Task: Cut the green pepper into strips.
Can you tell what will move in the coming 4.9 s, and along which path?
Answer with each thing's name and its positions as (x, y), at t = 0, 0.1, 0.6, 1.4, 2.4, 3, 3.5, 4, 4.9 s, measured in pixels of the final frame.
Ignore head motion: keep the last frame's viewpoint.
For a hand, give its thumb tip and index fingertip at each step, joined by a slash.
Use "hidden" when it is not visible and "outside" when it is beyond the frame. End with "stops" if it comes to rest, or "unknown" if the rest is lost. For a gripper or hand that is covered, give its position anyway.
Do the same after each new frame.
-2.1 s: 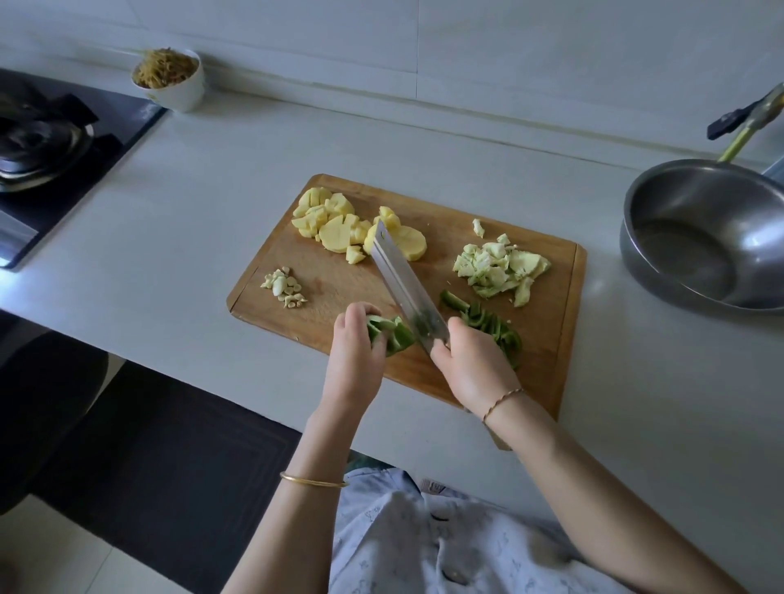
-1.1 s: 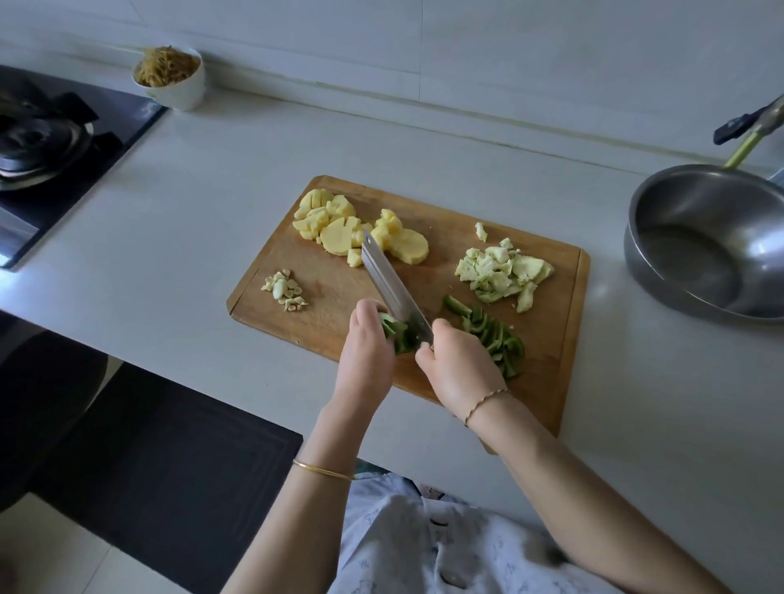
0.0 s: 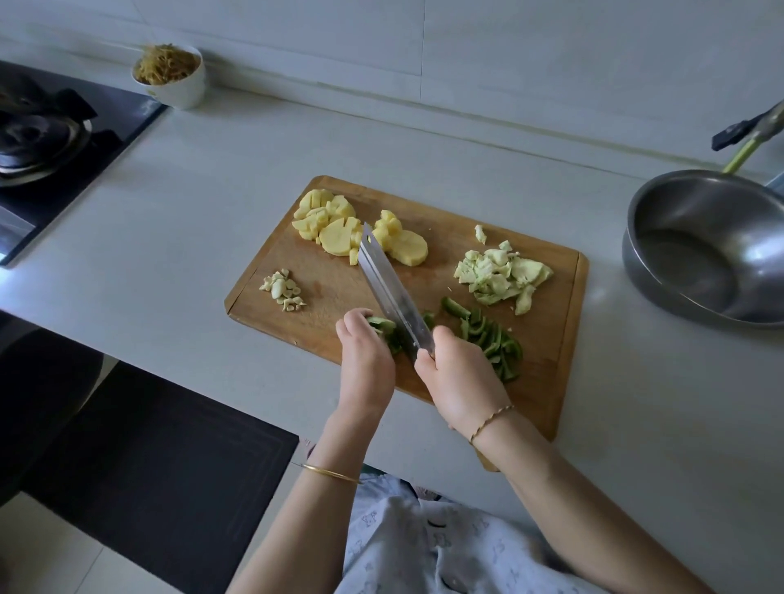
steel cleaver with wooden handle: (398, 294) (392, 295) (411, 283) (394, 289) (395, 278) (380, 297) (394, 281) (466, 257) (404, 305)
green pepper pieces: (388, 332) (388, 332) (384, 330) (395, 330) (376, 336) (384, 335) (375, 331) (409, 313) (380, 327)
left hand: (369, 324)/(368, 310) (378, 329)/(370, 311) (365, 318)/(357, 306) (364, 325)/(375, 324) (365, 328)/(366, 316) (362, 335)/(366, 329) (357, 329)/(354, 321) (375, 329)/(365, 289) (382, 330)/(360, 312)
right hand: (421, 343)/(432, 360) (415, 340)/(424, 354) (432, 331)/(445, 352) (413, 339)/(428, 358) (418, 324)/(436, 343) (408, 338)/(417, 351) (415, 322)/(427, 343) (484, 303)/(501, 325) (426, 339)/(434, 355)

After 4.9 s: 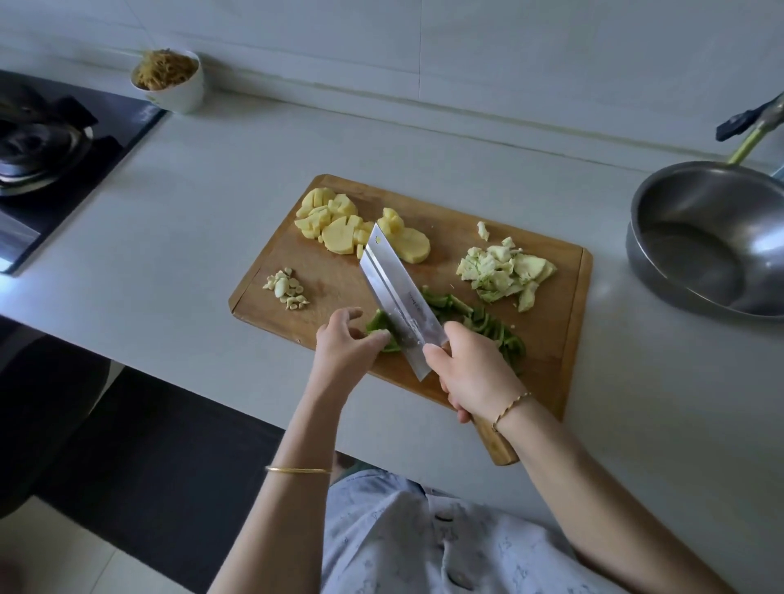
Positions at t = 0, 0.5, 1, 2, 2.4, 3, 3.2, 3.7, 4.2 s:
steel cleaver with wooden handle: (407, 306) (400, 311) (381, 293) (475, 262) (506, 260) (498, 257) (496, 259) (488, 255) (482, 261)
green pepper pieces: (383, 328) (377, 332) (381, 329) (421, 313) (468, 338) (463, 331) (468, 333) (454, 309) (449, 305)
left hand: (386, 332)/(363, 313) (386, 340)/(373, 327) (389, 340)/(375, 331) (413, 334)/(388, 317) (470, 356)/(443, 342) (428, 359)/(431, 322) (429, 339)/(406, 294) (420, 321)/(427, 299) (433, 320)/(430, 293)
right hand: (430, 340)/(438, 356) (425, 344)/(429, 355) (410, 334)/(420, 348) (496, 308)/(508, 328) (524, 311)/(530, 327) (518, 304)/(519, 313) (514, 305)/(518, 319) (506, 300)/(520, 316) (500, 306)/(509, 324)

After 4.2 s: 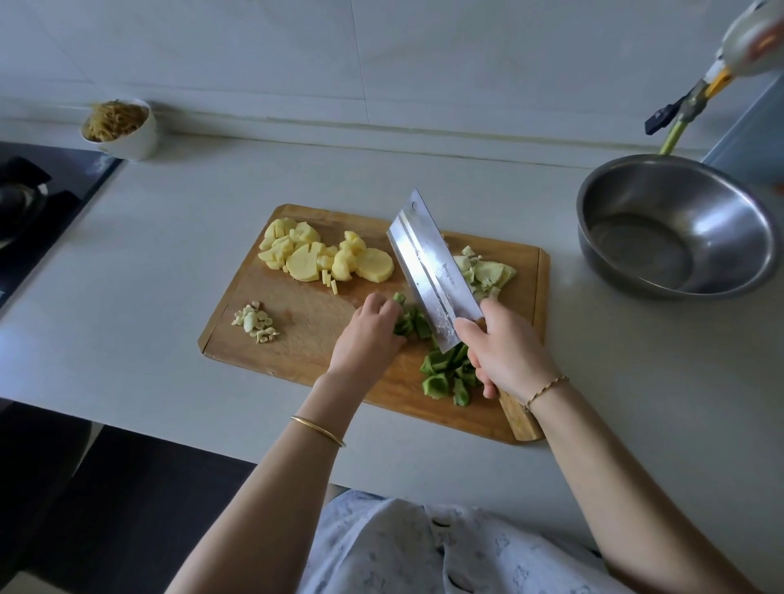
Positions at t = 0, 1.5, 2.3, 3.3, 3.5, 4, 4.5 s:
steel cleaver with wooden handle: (437, 276) (378, 311) (375, 309) (356, 318) (357, 316) (367, 315) (386, 312)
green pepper pieces: (413, 321) (362, 343) (363, 347) (367, 355) (369, 357) stops
left hand: (403, 336)/(397, 310) (358, 323)/(334, 324) (354, 322)/(339, 313) (348, 338)/(349, 338) (349, 340)/(350, 341) (354, 344)/(355, 344) (364, 345)/(357, 330)
right hand: (459, 316)/(470, 333) (407, 343)/(419, 359) (403, 345)/(419, 362) (387, 362)/(397, 370) (388, 359)/(396, 367) (393, 351)/(402, 362) (413, 348)/(422, 364)

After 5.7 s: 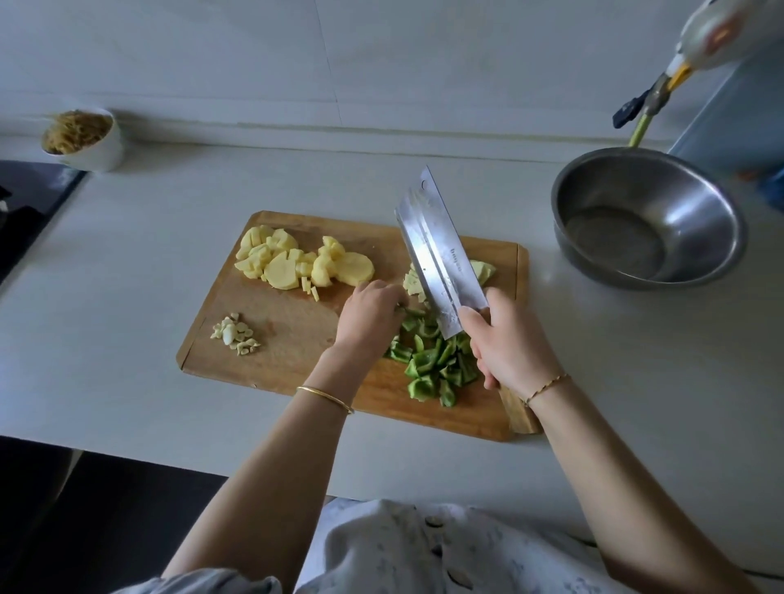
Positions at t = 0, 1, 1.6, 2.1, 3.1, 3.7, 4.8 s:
steel cleaver with wooden handle: (443, 260) (387, 319) (371, 330) (351, 322) (491, 256) (404, 292) (376, 305)
green pepper pieces: (431, 355) (360, 342) (357, 344) (365, 350) (395, 338) (383, 338) (368, 349)
left hand: (400, 305)/(406, 299) (354, 344)/(346, 342) (344, 349)/(345, 347) (351, 356)/(350, 358) (469, 339)/(480, 316) (344, 344)/(340, 362) (354, 367)/(350, 364)
right hand: (464, 303)/(477, 323) (414, 354)/(424, 370) (400, 363)/(412, 378) (383, 359)/(394, 370) (518, 310)/(543, 332) (436, 337)/(454, 355) (405, 347)/(424, 368)

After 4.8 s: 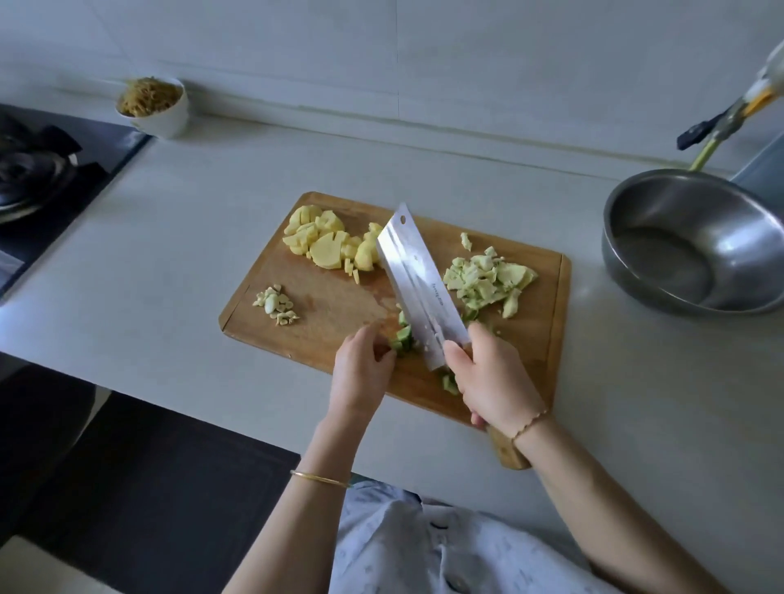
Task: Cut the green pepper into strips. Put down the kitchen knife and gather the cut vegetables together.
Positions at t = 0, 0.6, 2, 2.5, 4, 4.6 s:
steel cleaver with wooden handle: (424, 291) (524, 274) (488, 175) (489, 180) stops
green pepper pieces: (404, 336) (455, 345) stops
pile of chopped pale green vegetable: (489, 280) (489, 280) (489, 280) (489, 280) (494, 276) (506, 273)
left hand: (389, 351)/(385, 348) (393, 325)/(401, 288) (420, 232)/(432, 220) (439, 243)/(446, 231) (476, 301)/(488, 245) (486, 294)/(491, 237)
right hand: (447, 337)/(464, 359) (541, 324)/(561, 342) (511, 194)/(520, 182) (516, 199)/(521, 189) (491, 300)/(511, 255) (514, 301)/(545, 247)

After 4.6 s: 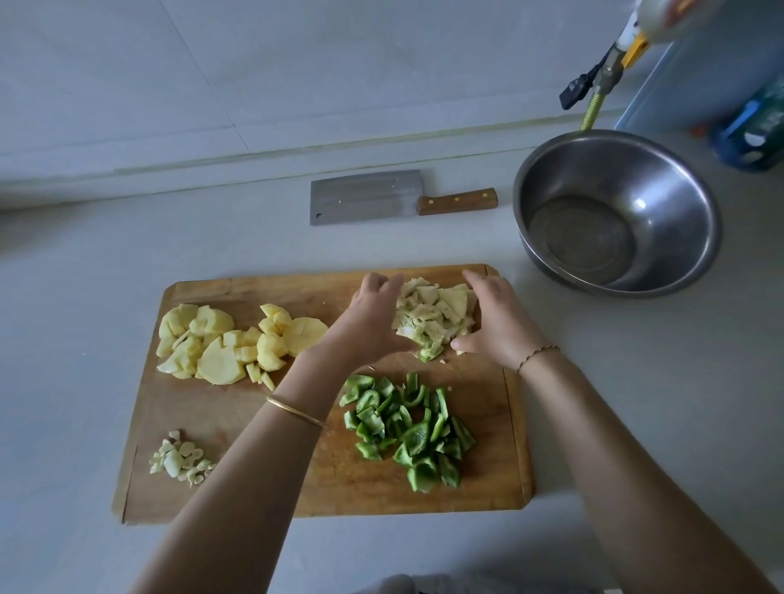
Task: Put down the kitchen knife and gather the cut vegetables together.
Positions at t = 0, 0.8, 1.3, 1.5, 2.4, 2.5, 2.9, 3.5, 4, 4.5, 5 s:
green pepper pieces: (408, 427) (408, 427) (408, 427) (413, 429) (431, 431) (430, 432) (424, 435) (421, 437) (452, 429) stops
left hand: (421, 348)/(404, 274) (437, 347)/(409, 283) (372, 337)/(364, 292) (364, 382)/(365, 354) (393, 389)/(398, 363) (400, 384)/(409, 360) (391, 391)/(396, 361) (449, 505)/(394, 390) (475, 490)/(440, 373) (403, 415)/(386, 377) (404, 399)/(402, 366)
right hand: (452, 342)/(464, 267) (443, 345)/(472, 268) (484, 351)/(487, 316) (465, 367)/(455, 355) (484, 388)/(474, 364) (489, 397)/(480, 370) (473, 400)/(463, 365) (441, 401)/(424, 379) (474, 392)/(457, 373) (466, 384)/(443, 361) (472, 383)/(447, 364)

